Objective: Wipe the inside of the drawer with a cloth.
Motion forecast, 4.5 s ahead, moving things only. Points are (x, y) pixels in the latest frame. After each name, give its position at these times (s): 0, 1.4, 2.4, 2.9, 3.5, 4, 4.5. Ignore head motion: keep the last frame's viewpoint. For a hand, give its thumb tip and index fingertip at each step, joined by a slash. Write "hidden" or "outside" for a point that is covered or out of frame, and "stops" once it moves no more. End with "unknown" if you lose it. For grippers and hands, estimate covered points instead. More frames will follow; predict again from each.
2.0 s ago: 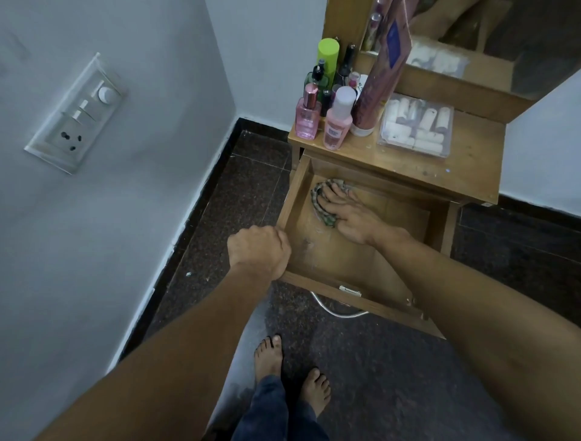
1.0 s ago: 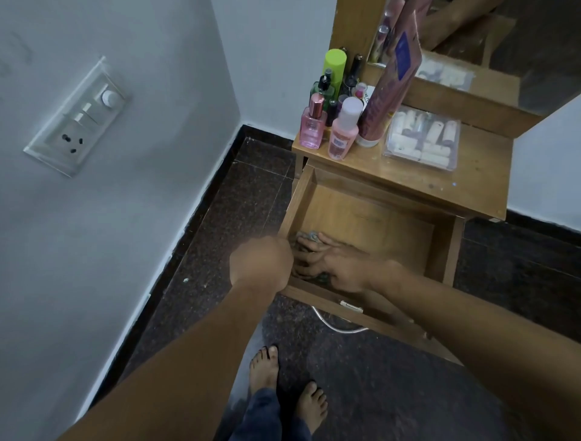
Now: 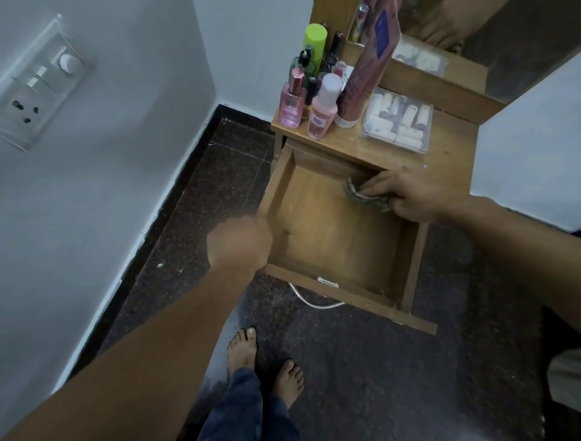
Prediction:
green checked cloth: (365, 195) (339, 214) (296, 185) (325, 191) (378, 224) (391, 199) (314, 164)
right hand: (396, 202)/(361, 194) (352, 227)/(333, 208) (296, 209)/(289, 181) (325, 216)/(325, 187) (379, 225)/(383, 220) (371, 183)/(398, 193) (267, 150)/(315, 164)

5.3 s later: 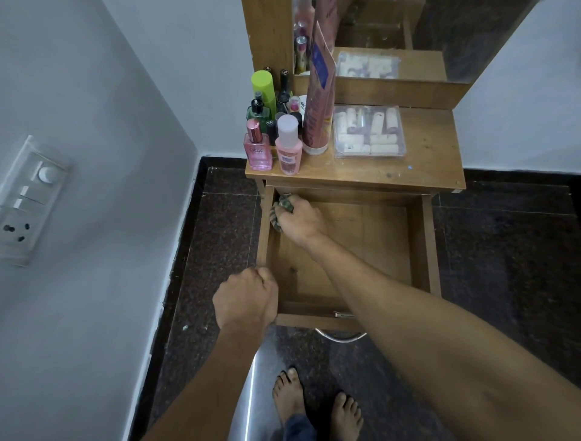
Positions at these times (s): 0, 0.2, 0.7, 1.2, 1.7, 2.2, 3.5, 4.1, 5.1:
green checked cloth: (281, 213) (280, 221) (286, 279) (297, 290) (340, 292) (403, 296) (380, 206) (366, 216) (446, 206)
right hand: (278, 204)/(280, 205) (278, 217)/(277, 220) (290, 278)/(286, 285) (295, 284)/(295, 289) (349, 291)/(334, 289) (423, 286)/(396, 294) (387, 232)/(383, 214) (349, 226)/(370, 211) (491, 198)/(443, 180)

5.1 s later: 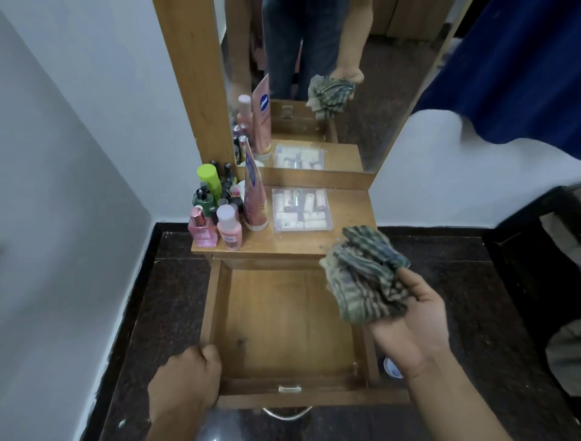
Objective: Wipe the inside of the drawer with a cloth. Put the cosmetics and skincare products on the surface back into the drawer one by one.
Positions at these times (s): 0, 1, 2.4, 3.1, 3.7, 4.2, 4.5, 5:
green checked cloth: (365, 275) (335, 196) (352, 210) stops
clear plastic box of white tubes: (302, 209) (302, 209) (306, 279) (323, 284) (321, 286) (309, 294) stops
large pink lotion tube: (254, 191) (254, 191) (254, 191) (254, 191) (254, 191) (249, 193) (259, 184) (328, 317)
left hand: (203, 343)/(202, 362) (209, 340)/(205, 352) (292, 280)/(296, 279) (307, 286)/(315, 284) (302, 289)/(303, 286) (275, 296)/(266, 280) (277, 297)/(263, 274) (306, 350)/(283, 287)
right hand: (390, 270)/(356, 254) (327, 209)/(331, 186) (321, 316)/(302, 284) (328, 315)/(321, 281) (327, 314)/(323, 286) (238, 153)/(251, 160) (275, 159)/(273, 173) (357, 317)/(348, 321)

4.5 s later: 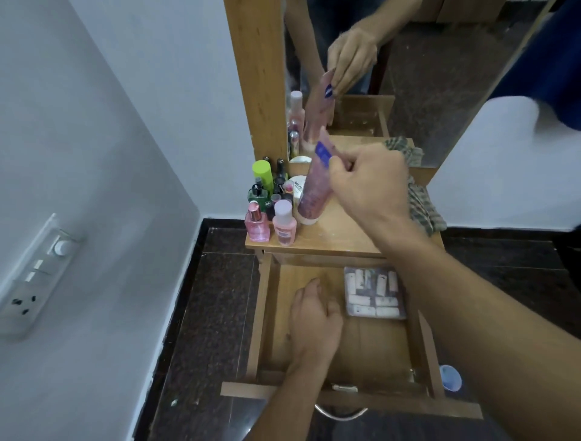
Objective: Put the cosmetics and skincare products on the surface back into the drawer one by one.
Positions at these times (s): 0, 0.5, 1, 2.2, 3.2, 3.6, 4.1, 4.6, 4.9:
large pink lotion tube: (317, 179) (382, 320) (359, 311) (318, 282) stops
small pink bottle with white cap: (284, 224) (284, 224) (284, 224) (284, 224) (327, 298) (310, 305) (304, 303) stops
left hand: (330, 296)/(315, 271) (362, 353)/(336, 286) (326, 325)/(331, 287) (305, 295)/(293, 265) (312, 307)/(309, 279) (283, 300)/(286, 291) (290, 309)/(290, 290) (287, 262)/(254, 247) (282, 245)/(248, 230)
right hand: (338, 153)/(334, 168) (418, 323)/(409, 326) (382, 320)/(377, 320) (297, 209)/(303, 195) (339, 301)/(346, 292) (321, 305)/(326, 306) (325, 290)/(328, 290) (253, 208)/(258, 205) (250, 207)/(257, 202)

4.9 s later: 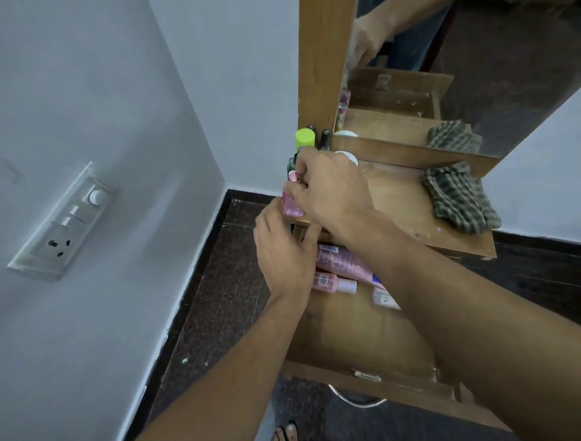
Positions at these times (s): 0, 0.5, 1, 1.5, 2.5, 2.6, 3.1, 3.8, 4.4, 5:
pink perfume bottle: (292, 197) (306, 231) (314, 323) (295, 330) (295, 336) stops
lipstick with black base: (328, 200) (328, 200) (328, 200) (328, 200) (326, 200) (332, 201) (317, 332) (311, 343) stops
red lip balm with pink cap: (329, 183) (329, 183) (329, 183) (329, 183) (329, 183) (329, 183) (329, 183) (329, 183) (329, 189) (295, 301)
left hand: (320, 220)/(285, 200) (317, 242)/(301, 227) (260, 313)/(282, 292) (265, 313)/(286, 300) (321, 218)/(316, 210) (316, 224)/(312, 216) (292, 286)/(299, 279) (294, 286)/(300, 282) (318, 247)/(320, 240) (263, 275)/(275, 268)
right hand: (293, 175)/(300, 171) (311, 215)/(316, 212) (312, 320)/(317, 318) (290, 330)/(294, 331) (330, 189)/(340, 189) (333, 191)/(342, 193) (316, 337)/(318, 334) (309, 341)/(318, 328) (330, 179)/(333, 174) (291, 303)/(297, 301)

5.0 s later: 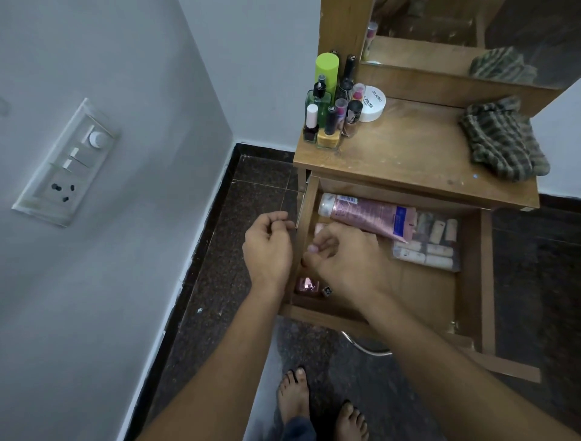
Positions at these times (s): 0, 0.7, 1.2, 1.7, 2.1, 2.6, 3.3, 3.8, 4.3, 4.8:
red lip balm with pink cap: (311, 251) (305, 270) stops
yellow nail polish with black cap: (329, 132) (329, 132) (327, 132) (336, 150) (328, 264) (324, 275) stops
blue lip balm with purple cap: (340, 110) (340, 110) (340, 110) (340, 110) (340, 110) (340, 110) (337, 123) (339, 176) (311, 247) (305, 252)
left hand: (278, 223)/(291, 216) (285, 222)/(297, 215) (316, 181)/(320, 175) (304, 193)/(309, 186) (300, 227)/(313, 220) (303, 228)/(314, 220) (305, 222)/(314, 216) (291, 224)/(308, 217) (285, 218)/(306, 215) (285, 216)/(307, 215)
right hand: (307, 252)/(314, 250) (299, 273)/(310, 258) (331, 110)/(337, 102) (345, 132)/(345, 125) (330, 257)/(335, 253) (316, 273)/(325, 267) (339, 101)/(347, 97) (341, 167)/(348, 167) (312, 248)/(316, 244) (308, 239)/(310, 246)

